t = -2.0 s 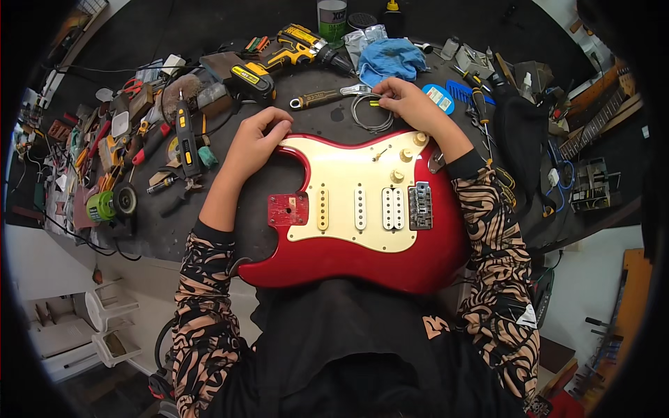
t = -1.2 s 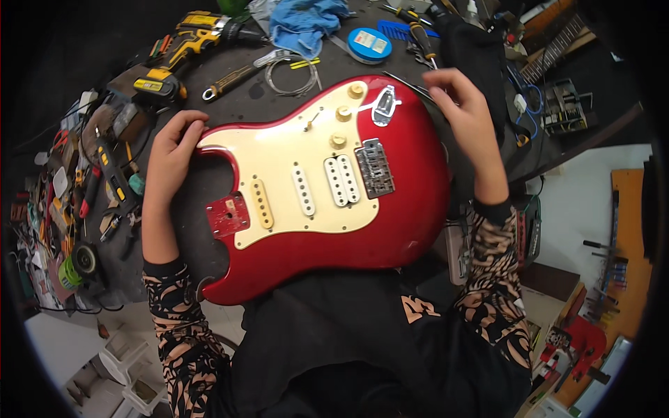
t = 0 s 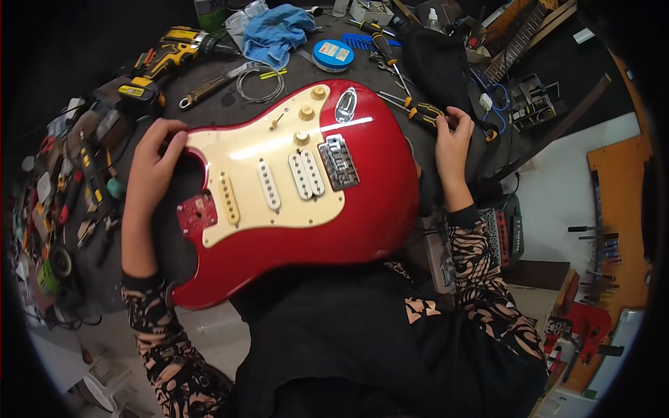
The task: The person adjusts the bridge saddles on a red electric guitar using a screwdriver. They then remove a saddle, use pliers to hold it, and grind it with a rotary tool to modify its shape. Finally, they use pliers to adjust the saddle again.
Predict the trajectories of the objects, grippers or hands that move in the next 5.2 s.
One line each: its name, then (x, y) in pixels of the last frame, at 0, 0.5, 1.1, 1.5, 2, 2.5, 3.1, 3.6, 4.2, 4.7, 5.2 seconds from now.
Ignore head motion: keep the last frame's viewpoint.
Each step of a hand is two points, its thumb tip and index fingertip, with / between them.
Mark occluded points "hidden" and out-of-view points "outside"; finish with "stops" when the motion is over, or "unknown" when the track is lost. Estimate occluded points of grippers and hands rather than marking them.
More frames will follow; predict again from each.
long screwdriver with black and yellow handle: (413, 112) (413, 112) (413, 112) (413, 112) (413, 112) (413, 112) (408, 111) (450, 110) (425, 159) stops
left hand: (181, 134)/(180, 133) (138, 170)/(140, 166) (319, 190)/(325, 175) (317, 191)/(322, 175) (318, 192)/(323, 178) (312, 201)/(331, 177) (312, 196)/(327, 176) (313, 198)/(329, 176) (312, 197)/(327, 178) (315, 196)/(327, 178) (317, 194)/(328, 178)
right hand: (441, 116)/(446, 111) (416, 132)/(419, 123) (359, 173)/(361, 166) (360, 173)/(360, 163) (349, 178)/(349, 166) (365, 172)/(364, 163) (439, 124)/(442, 116) (476, 128)/(473, 115) (461, 149)/(459, 131) stops

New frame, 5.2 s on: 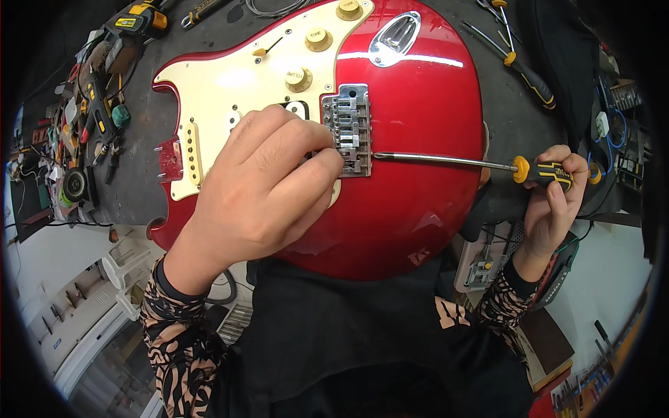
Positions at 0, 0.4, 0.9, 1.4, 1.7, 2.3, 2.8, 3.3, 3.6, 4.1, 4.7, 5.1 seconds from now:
left hand: (318, 167)/(331, 156) (317, 168)/(332, 156) (318, 166)/(336, 152) (308, 177)/(347, 149) (316, 177)/(354, 149) (297, 172)/(328, 159) (305, 172)/(330, 163) (309, 164)/(330, 156) (304, 165)/(325, 155) (308, 169)/(332, 154) stops
right hand: (556, 185)/(564, 156) (555, 183)/(564, 156) (551, 191)/(564, 162) (550, 188)/(559, 150) (549, 185)/(558, 147) stops

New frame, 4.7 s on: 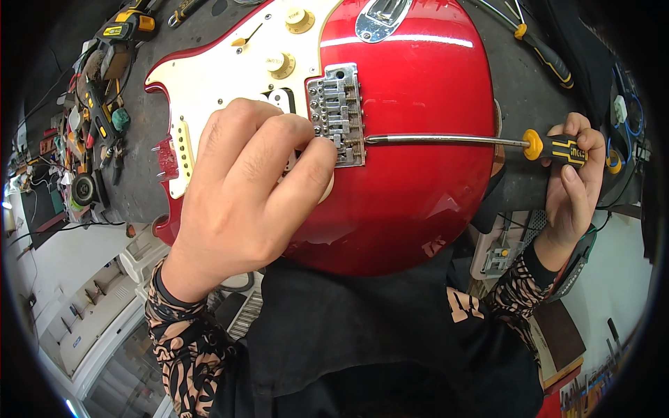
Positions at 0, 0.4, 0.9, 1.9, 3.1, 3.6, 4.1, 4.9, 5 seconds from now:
long screwdriver with black and yellow handle: (512, 142) (514, 143) (514, 142) (523, 154) (472, 132) (466, 133) (467, 136) (511, 140) (514, 142)
left hand: (299, 166)/(322, 144) (300, 165)/(326, 143) (303, 156)/(325, 141) (310, 160)/(332, 143) (554, 178)/(556, 148) (550, 168)/(551, 143) (557, 173)/(568, 142) (307, 152)/(310, 145) (308, 153)/(312, 146)
right hand: (570, 173)/(576, 130) (570, 174)/(577, 131) (573, 171)/(575, 125) (598, 171)/(580, 124) (610, 156)/(582, 130) (610, 155)/(582, 124) (604, 152)/(578, 134) (576, 160)/(572, 126) (580, 157)/(573, 127)

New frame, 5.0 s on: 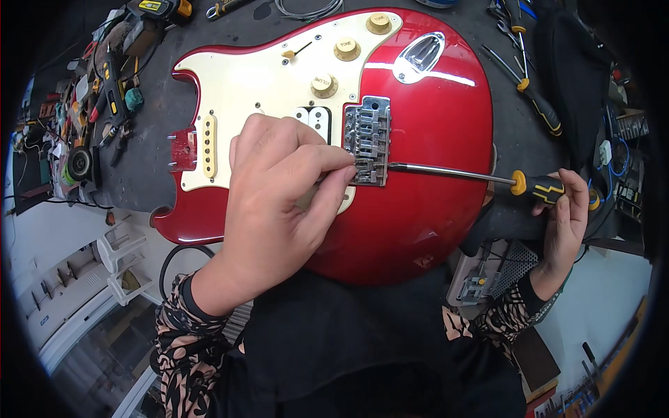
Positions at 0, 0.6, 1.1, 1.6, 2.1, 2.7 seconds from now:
right hand: (561, 196)/(559, 170) (561, 199)/(563, 164) (567, 201)/(557, 173) (576, 191)/(568, 160) (578, 193)/(560, 164) (573, 205)/(568, 162)

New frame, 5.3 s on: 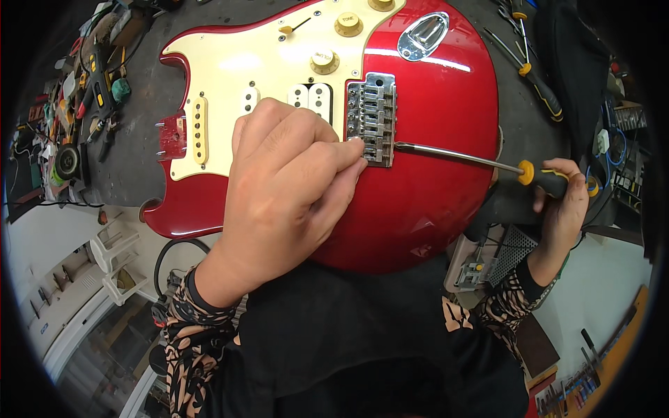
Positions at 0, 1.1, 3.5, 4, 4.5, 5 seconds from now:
right hand: (565, 182)/(558, 146) (588, 182)/(557, 164) (582, 166)/(556, 157) (577, 165)/(547, 180) (582, 191)/(566, 153) (586, 183)/(575, 145)

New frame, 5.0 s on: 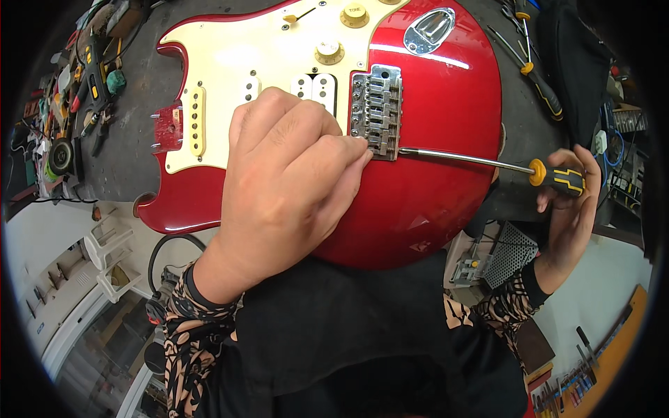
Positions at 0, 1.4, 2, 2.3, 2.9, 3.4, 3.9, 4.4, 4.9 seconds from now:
left hand: (345, 154)/(356, 146) (345, 165)/(361, 151) (343, 160)/(357, 148) (347, 138)/(369, 86) (343, 134)/(376, 78) (340, 135)/(377, 94) (344, 134)/(377, 97) (341, 134)/(373, 97) (339, 134)/(371, 90)
right hand: (587, 183)/(576, 145) (592, 191)/(576, 150) (574, 168)/(559, 147) (586, 164)/(564, 148) (578, 168)/(562, 155) (580, 174)/(561, 158) (578, 169)/(561, 166) (569, 201)/(565, 168) (578, 168)/(566, 141)

